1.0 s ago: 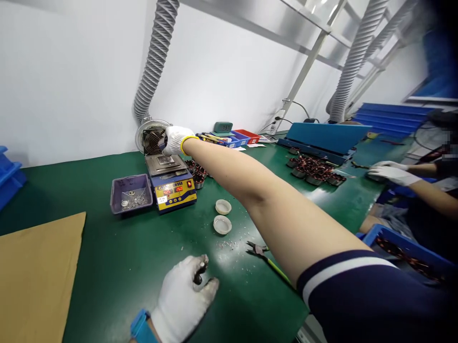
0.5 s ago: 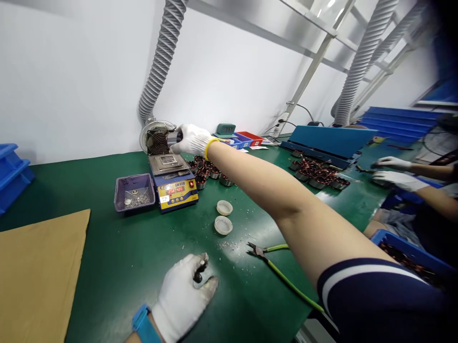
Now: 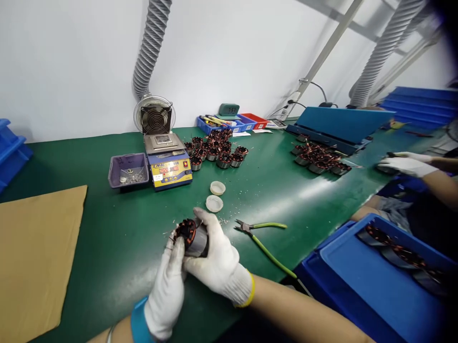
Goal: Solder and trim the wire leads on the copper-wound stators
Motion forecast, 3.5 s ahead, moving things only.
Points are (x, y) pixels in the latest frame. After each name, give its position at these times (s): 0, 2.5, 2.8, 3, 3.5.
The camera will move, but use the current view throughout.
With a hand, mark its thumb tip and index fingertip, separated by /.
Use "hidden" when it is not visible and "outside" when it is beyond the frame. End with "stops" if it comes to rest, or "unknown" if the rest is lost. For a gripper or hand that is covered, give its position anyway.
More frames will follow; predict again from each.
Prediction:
copper-wound stator: (195, 163) (195, 163) (198, 162) (209, 164) (187, 235)
right hand: (184, 255)/(194, 210) (206, 171)/(203, 154) (198, 165)/(199, 157) (209, 175)/(208, 170) (217, 297)/(209, 233)

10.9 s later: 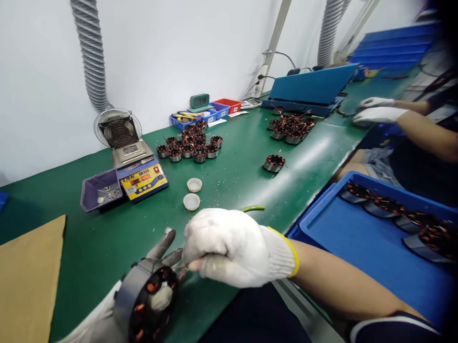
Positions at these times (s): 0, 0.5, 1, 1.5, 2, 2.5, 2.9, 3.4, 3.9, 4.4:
copper-wound stator: hidden hidden (149, 262) (140, 246) (138, 243) (156, 256) (147, 255) (158, 261) (151, 270) (174, 267)
right hand: (189, 260)/(190, 264) (182, 248)/(184, 245) (184, 251)/(190, 255) (181, 241)/(175, 225) (167, 270)/(169, 246) (168, 258)/(170, 251) (179, 278)/(184, 272) (175, 276)/(182, 269) (172, 296)/(160, 238) (173, 298)/(163, 246)

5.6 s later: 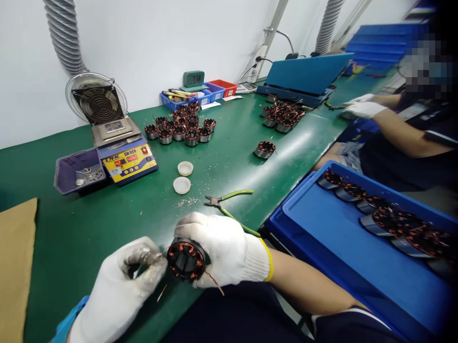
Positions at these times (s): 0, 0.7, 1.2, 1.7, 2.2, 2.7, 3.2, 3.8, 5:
copper-wound stator: (187, 259) (190, 265) (187, 257) (187, 259) (203, 215) (196, 181) (188, 178) (188, 170) (103, 97)
left hand: (167, 257)/(157, 272) (158, 274)/(137, 295) (152, 238)/(141, 258) (164, 249)/(155, 257) (154, 238)/(152, 224) (161, 236)/(162, 225) (160, 234)/(162, 224) (158, 229)/(155, 220) (160, 236)/(157, 211)
right hand: (193, 288)/(173, 240) (194, 291)/(177, 244) (191, 291)/(176, 238) (193, 290)/(178, 239) (196, 235)/(195, 198) (195, 196)/(189, 175) (189, 191)/(182, 173) (185, 166)/(185, 167) (94, 102)/(111, 102)

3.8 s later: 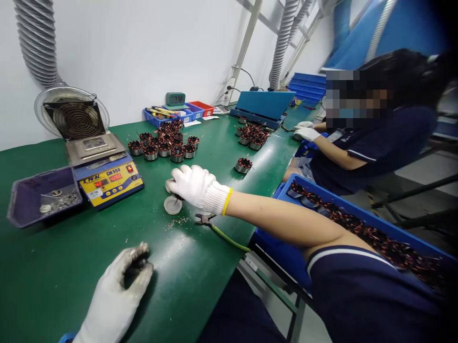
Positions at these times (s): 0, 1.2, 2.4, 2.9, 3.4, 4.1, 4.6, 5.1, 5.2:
copper-wound stator: (179, 189) (86, 113) (237, 186) (323, 216) hidden hidden hidden hidden hidden
left hand: (148, 259)/(143, 247) (150, 267)/(146, 237) unknown
right hand: (176, 186)/(175, 186) (75, 117)/(94, 118) (232, 207)/(231, 171) (314, 216)/(328, 217) (302, 200)/(317, 196) (123, 170)/(122, 159) (117, 170)/(117, 160) (135, 142)/(134, 139) (137, 141)/(136, 138)

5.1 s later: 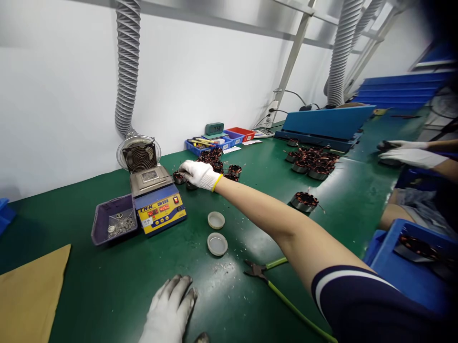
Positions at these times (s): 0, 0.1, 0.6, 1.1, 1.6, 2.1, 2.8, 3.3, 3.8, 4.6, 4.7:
right hand: (182, 174)/(180, 171) (183, 173)/(181, 170) (179, 171)/(178, 169) (175, 173)/(174, 169) (176, 174)/(175, 171) (174, 173)/(174, 170) (175, 177)/(175, 174) (174, 176)/(174, 175) (171, 176)/(172, 174) (172, 173)/(174, 172) (174, 179)/(175, 176)

